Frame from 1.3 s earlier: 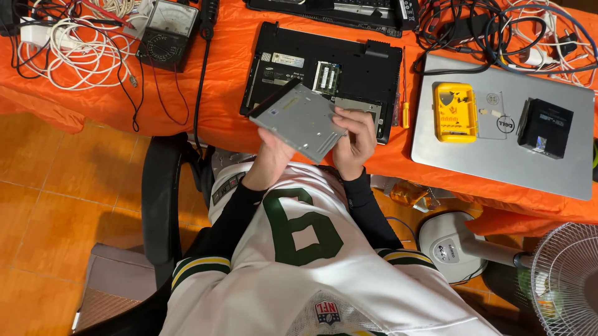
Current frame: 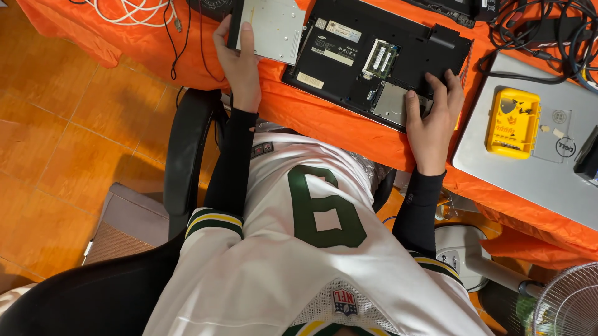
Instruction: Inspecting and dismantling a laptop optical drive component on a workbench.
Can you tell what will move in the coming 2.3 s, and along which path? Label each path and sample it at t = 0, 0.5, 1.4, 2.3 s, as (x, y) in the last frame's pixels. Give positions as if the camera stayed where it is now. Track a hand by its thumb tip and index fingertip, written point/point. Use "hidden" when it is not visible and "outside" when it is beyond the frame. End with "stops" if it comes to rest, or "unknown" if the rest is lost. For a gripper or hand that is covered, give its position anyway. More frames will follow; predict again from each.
silver laptop optical drive: (268, 27) (274, 31) (280, 36) (294, 41)
left hand: (244, 30)/(233, 19) (251, 33)/(241, 23) (260, 33)/(244, 22) (273, 43)/(264, 34)

